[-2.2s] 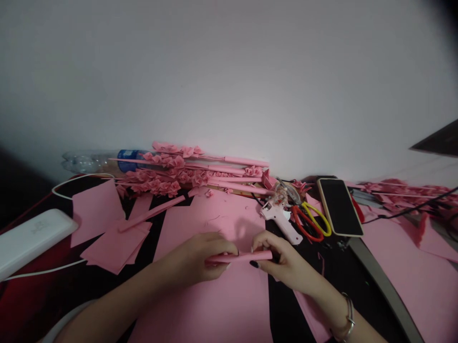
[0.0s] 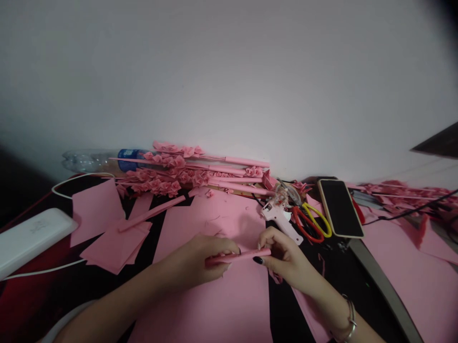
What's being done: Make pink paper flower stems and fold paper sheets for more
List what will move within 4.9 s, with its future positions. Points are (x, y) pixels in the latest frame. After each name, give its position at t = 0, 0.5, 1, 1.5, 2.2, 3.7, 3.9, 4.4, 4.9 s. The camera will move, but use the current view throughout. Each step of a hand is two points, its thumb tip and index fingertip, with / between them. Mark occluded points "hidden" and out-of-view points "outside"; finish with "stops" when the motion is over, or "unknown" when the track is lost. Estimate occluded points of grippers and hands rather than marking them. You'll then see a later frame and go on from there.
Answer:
rolled pink paper tube: (238, 256) (238, 254) (237, 252) (238, 252) (240, 240) (248, 226) (248, 225) (244, 239) (251, 255)
left hand: (218, 265)/(227, 268) (220, 262)/(226, 267) (216, 258)/(223, 264) (217, 255)/(226, 262) (218, 244)/(227, 245) (217, 230)/(214, 226) (218, 231)/(212, 223) (217, 240)/(223, 237) (221, 258)/(227, 256)
right hand: (256, 254)/(262, 251) (258, 251)/(264, 248) (258, 252)/(263, 242) (259, 248)/(264, 247) (266, 235)/(273, 234) (276, 224)/(282, 224) (276, 224)/(283, 223) (261, 247)/(269, 239) (257, 272)/(251, 250)

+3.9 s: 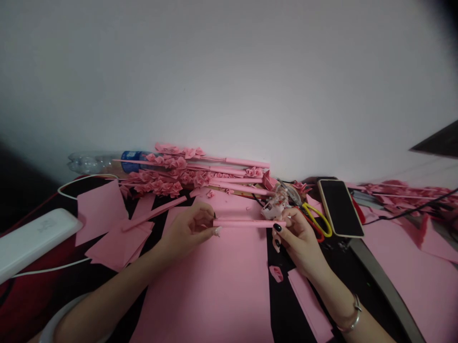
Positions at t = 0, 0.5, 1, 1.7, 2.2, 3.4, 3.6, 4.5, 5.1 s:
rolled pink paper tube: (249, 224) (245, 238) (252, 254) (255, 257) (254, 256) (251, 249) (249, 247) (246, 244) (245, 241)
left hand: (219, 229)/(213, 222) (218, 239)/(225, 236) (222, 256)/(228, 254) (225, 262)/(231, 263) (227, 262)/(229, 263) (223, 256)/(224, 260) (222, 252)/(223, 258) (218, 248)/(221, 253) (217, 245)/(221, 250)
right hand: (276, 223)/(283, 222) (262, 246)/(269, 238) (258, 270)/(251, 248) (253, 261)/(256, 254) (256, 262)/(259, 253) (261, 255)/(265, 247) (261, 253)/(265, 245) (262, 243)/(269, 243) (265, 239)/(272, 240)

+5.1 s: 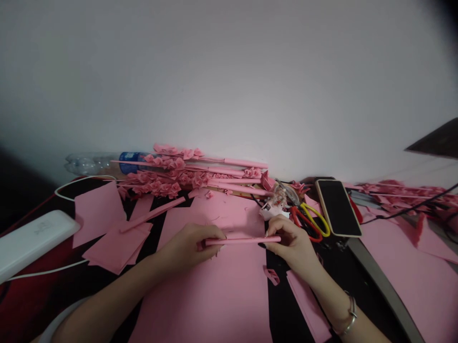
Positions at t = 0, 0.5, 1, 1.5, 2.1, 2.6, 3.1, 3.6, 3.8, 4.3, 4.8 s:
rolled pink paper tube: (243, 241) (244, 241) (244, 241) (242, 235) (244, 252) (227, 221) (221, 226) (218, 217) (220, 220) (222, 224) (230, 230)
left hand: (216, 246)/(220, 250) (215, 245)/(220, 250) (215, 245)/(219, 250) (216, 236)/(222, 236) (232, 258)/(223, 273) (225, 237)/(225, 227) (228, 235)/(222, 226) (224, 223)/(220, 216) (226, 227)/(222, 219) (226, 230)/(226, 219) (234, 243)/(237, 229)
right hand: (263, 239)/(270, 240) (263, 240)/(273, 239) (262, 240)/(276, 239) (263, 239)/(264, 231) (255, 252)/(255, 245) (258, 235)/(268, 246) (262, 233)/(263, 248) (262, 240)/(272, 258) (262, 240)/(266, 257) (259, 237)/(270, 255) (252, 216)/(247, 211)

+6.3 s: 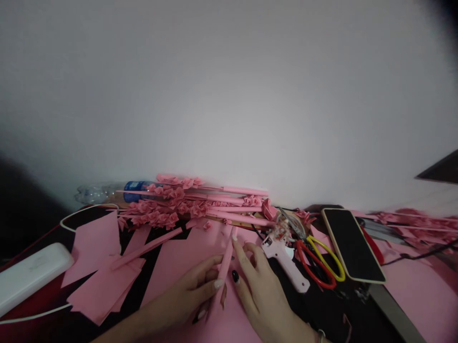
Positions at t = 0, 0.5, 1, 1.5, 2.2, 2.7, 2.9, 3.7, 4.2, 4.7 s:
rolled pink paper tube: (223, 270) (223, 268) (223, 268) (222, 268) (221, 267) (220, 267) (220, 266) (222, 275) (223, 281) (221, 277)
left hand: (227, 279)/(236, 265) (225, 274)/(233, 261) (226, 279)/(232, 265) (224, 275)/(231, 260) (223, 274)/(230, 259) (224, 274)/(230, 258) (223, 274)/(231, 258) (224, 282)/(232, 254) (229, 291)/(240, 261) (227, 287)/(237, 257)
right hand: (240, 275)/(233, 239) (243, 270)/(242, 243) (244, 273)/(253, 294) (246, 270)/(243, 280) (246, 265)/(252, 288) (239, 266)/(241, 279) (239, 270)/(236, 279) (245, 268)/(244, 236) (240, 277)/(233, 241) (236, 286)/(225, 250)

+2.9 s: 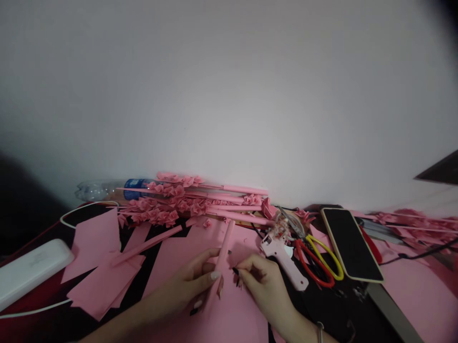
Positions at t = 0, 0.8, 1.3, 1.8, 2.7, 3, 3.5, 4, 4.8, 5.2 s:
rolled pink paper tube: (220, 264) (222, 272) (222, 278) (221, 274) (220, 275) (221, 274) (221, 273) (215, 258) stops
left hand: (223, 271)/(231, 256) (224, 280)/(232, 252) (228, 288)/(239, 258) (227, 283)/(236, 255) (226, 282)/(237, 259) (224, 283)/(236, 254) (226, 280)/(237, 254) (217, 263)/(223, 237) stops
right hand: (239, 268)/(235, 276) (245, 266)/(243, 234) (240, 275)/(233, 239) (235, 283)/(225, 248) (234, 295)/(219, 261) (234, 298)/(216, 265) (236, 297)/(214, 274) (236, 283)/(235, 278) (240, 264)/(249, 285) (249, 256)/(238, 291)

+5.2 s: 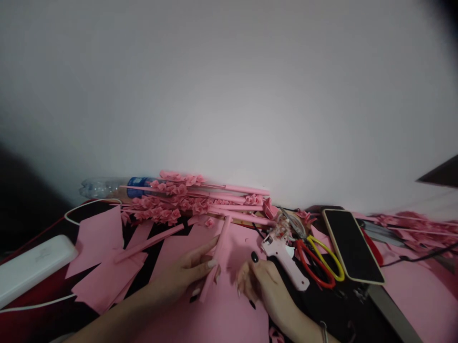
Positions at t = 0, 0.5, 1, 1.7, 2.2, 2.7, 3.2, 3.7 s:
rolled pink paper tube: (218, 256) (217, 256) (217, 257) (221, 274) (221, 280) (220, 272) stops
left hand: (217, 261)/(222, 238) (216, 262)/(223, 238) (216, 262)/(221, 238) (222, 281)/(233, 254) (226, 290)/(241, 260) (225, 280)/(238, 252) (225, 279)/(238, 255) (226, 283)/(238, 258)
right hand: (251, 255)/(239, 290) (232, 270)/(230, 272) (247, 258)/(249, 296) (247, 270)/(246, 235) (242, 279)/(229, 247) (236, 302)/(214, 269) (241, 286)/(228, 249) (241, 281)/(232, 243)

